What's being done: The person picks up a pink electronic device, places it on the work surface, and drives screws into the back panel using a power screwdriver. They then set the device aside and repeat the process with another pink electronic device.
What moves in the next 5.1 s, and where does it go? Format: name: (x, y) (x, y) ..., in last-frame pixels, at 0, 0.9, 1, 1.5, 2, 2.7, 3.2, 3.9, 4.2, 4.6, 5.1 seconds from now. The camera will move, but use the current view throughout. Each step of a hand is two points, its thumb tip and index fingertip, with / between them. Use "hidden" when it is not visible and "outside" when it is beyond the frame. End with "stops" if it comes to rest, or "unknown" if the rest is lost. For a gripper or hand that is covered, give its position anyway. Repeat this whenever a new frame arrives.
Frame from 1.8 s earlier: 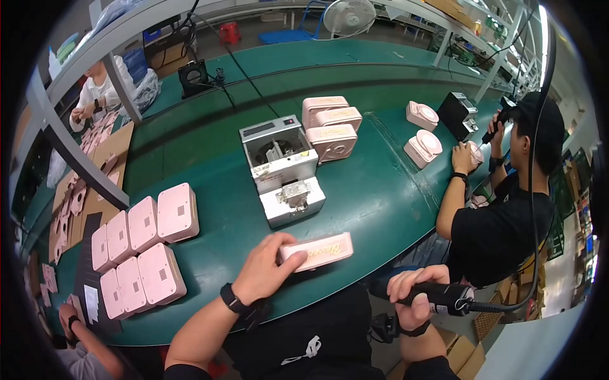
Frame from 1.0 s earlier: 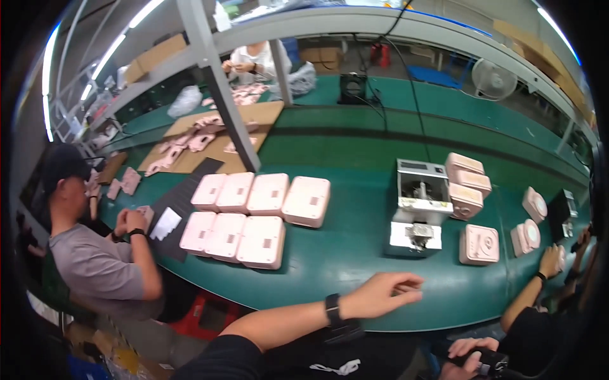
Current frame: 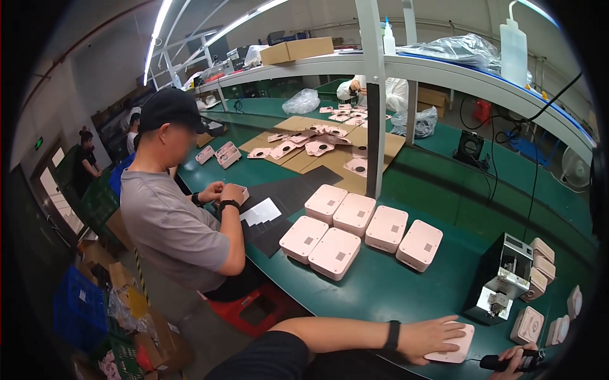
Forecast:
black power screwdriver: (510, 361) (549, 287) (548, 288) (536, 315) (536, 313) (545, 298) (530, 300) (533, 301) (549, 294) (530, 295) (518, 288)
pink electronic device: (450, 342) (467, 332) (467, 331) (467, 332) (468, 331) (467, 329) stops
left hand: (427, 361)/(460, 346) (431, 350)/(464, 323) (431, 349)/(464, 322) (432, 349)/(464, 322) (432, 349)/(465, 322) (433, 348)/(465, 322) (433, 350)/(465, 323) (432, 350)/(464, 323) (431, 350)/(464, 328) stops
right hand: (524, 349)/(525, 347) (552, 268)/(550, 270) (551, 270)/(549, 272) (538, 301)/(537, 300) (536, 301)/(536, 299) (550, 283)/(547, 280) (531, 288)/(529, 284) (539, 289)/(536, 285) (557, 279)/(554, 277) (537, 282)/(533, 276) (522, 276)/(518, 270)

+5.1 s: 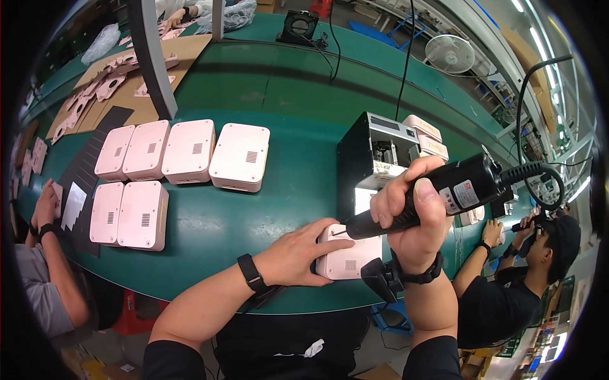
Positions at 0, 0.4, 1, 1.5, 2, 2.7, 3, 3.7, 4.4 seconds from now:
black power screwdriver: (423, 199) (427, 200) (418, 210) (415, 213) (470, 203) (470, 241) (468, 250) (458, 251) (467, 213)
right hand: (427, 183)/(413, 170) (421, 187)/(417, 171) (412, 202)/(405, 187) (417, 210)/(407, 192) (476, 181)/(462, 171) (474, 225)/(466, 218) (475, 240)/(465, 229) (461, 242)/(453, 231) (476, 196)/(463, 191)

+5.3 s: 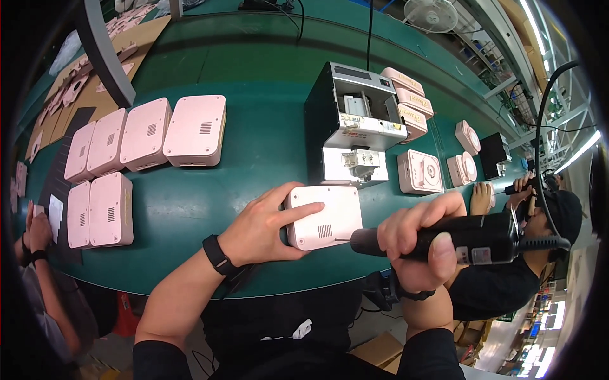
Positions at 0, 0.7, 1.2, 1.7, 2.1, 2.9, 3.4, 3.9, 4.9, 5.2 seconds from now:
black power screwdriver: (438, 238) (474, 177) (456, 206) (410, 262) (385, 264) (439, 316) (441, 333) (434, 318) (432, 243) (441, 210)
pink electronic device: (324, 217) (329, 217) (326, 217) (320, 218) (318, 219) (343, 237) (419, 225) (432, 206) (445, 208) (445, 208)
pink electronic device: (195, 130) (195, 130) (195, 130) (195, 130) (195, 130) (195, 130) (195, 130) (195, 130) (275, 210) (325, 220)
left hand: (299, 248)/(323, 208) (300, 249)/(325, 208) (302, 249)/(325, 208) (304, 249)/(327, 208) (306, 248)/(326, 208) (318, 260)/(329, 218) (385, 235)/(373, 204) (407, 229)/(417, 196) (264, 240)/(271, 211) (310, 260)/(330, 232)
right hand: (443, 239)/(430, 213) (490, 157)/(475, 147) (480, 191)/(454, 173) (399, 283)/(393, 222) (366, 285)/(377, 230) (427, 334)/(438, 294) (416, 330)/(437, 312) (415, 319)/(425, 302) (415, 231)/(430, 223) (430, 197)/(437, 191)

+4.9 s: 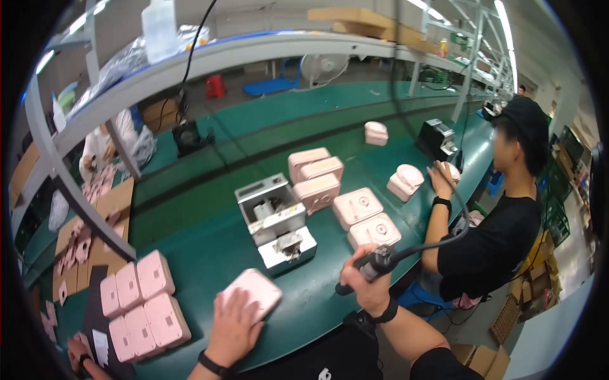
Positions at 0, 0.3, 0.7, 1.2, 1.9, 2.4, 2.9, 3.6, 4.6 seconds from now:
black power screwdriver: (368, 268) (356, 242) (322, 200) (321, 219) (322, 221) (326, 201) (298, 222) (289, 226) (314, 201)
pink electronic device: (252, 295) (284, 289) (283, 292) (282, 291) (282, 291) (283, 291) (281, 292) (280, 292) (293, 293)
left hand: (256, 318)/(251, 297) (292, 320)/(294, 296) (285, 323)/(274, 280) (285, 321)/(275, 279) (284, 320)/(274, 280) (285, 320)/(275, 281) (286, 320)/(276, 280) (284, 320)/(275, 279) (291, 326)/(287, 288)
right hand: (347, 267)/(357, 255) (340, 239)/(345, 231) (303, 188)/(306, 182) (303, 210)/(305, 205) (303, 215)/(307, 211) (312, 190)/(312, 187) (282, 215)/(282, 208) (271, 223)/(274, 216) (304, 186)/(304, 183)

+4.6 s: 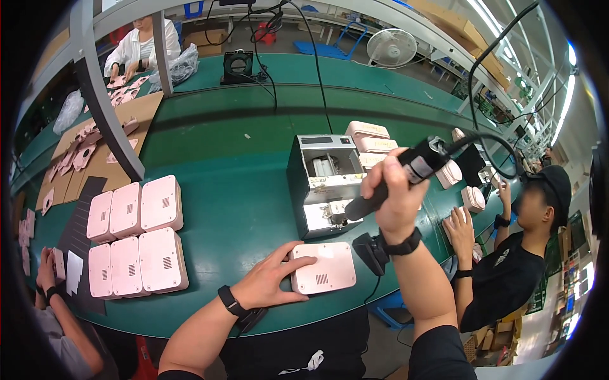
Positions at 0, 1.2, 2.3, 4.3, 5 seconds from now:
black power screwdriver: (398, 179) (352, 215) (403, 192) (404, 244) (390, 259)
pink electronic device: (324, 267) (318, 265) (318, 261) stops
left hand: (305, 301)/(316, 259) (306, 295)/(319, 257) (301, 289)/(314, 254) stops
right hand: (395, 160)/(392, 157) (330, 210)/(332, 196) (398, 169)/(392, 167) (417, 234)/(401, 223) (393, 257)/(384, 239)

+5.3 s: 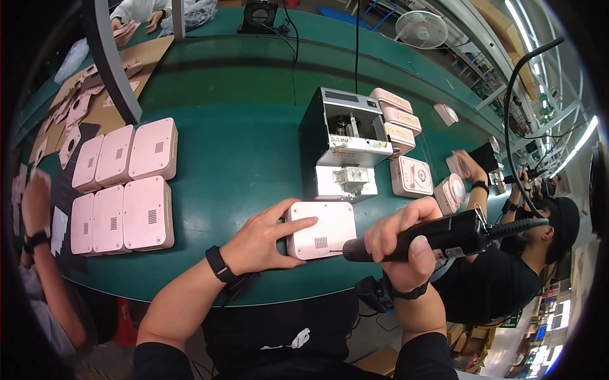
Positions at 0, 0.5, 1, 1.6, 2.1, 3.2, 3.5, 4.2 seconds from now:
black power screwdriver: (417, 238) (435, 165) (403, 259) (361, 261) (399, 267) (429, 315) (436, 305) (442, 281)
pink electronic device: (322, 229) (322, 231) (320, 229) (319, 228) (319, 229) (407, 220) (425, 219) (425, 219)
pink electronic device: (148, 213) (148, 213) (148, 213) (148, 213) (148, 213) (148, 213) (148, 213) (217, 233)
left hand: (297, 259)/(317, 221) (299, 260)/(318, 222) (301, 259)/(319, 219) (304, 258)/(318, 220) (303, 258)/(319, 219) (389, 217)/(375, 215) (389, 237)/(383, 216) (221, 262)/(214, 222)
right hand: (424, 241)/(408, 218) (447, 143)/(434, 138) (430, 265)/(416, 220) (381, 274)/(375, 232) (439, 298)/(423, 237) (418, 317)/(428, 299) (437, 310)/(437, 291) (454, 269)/(451, 261)

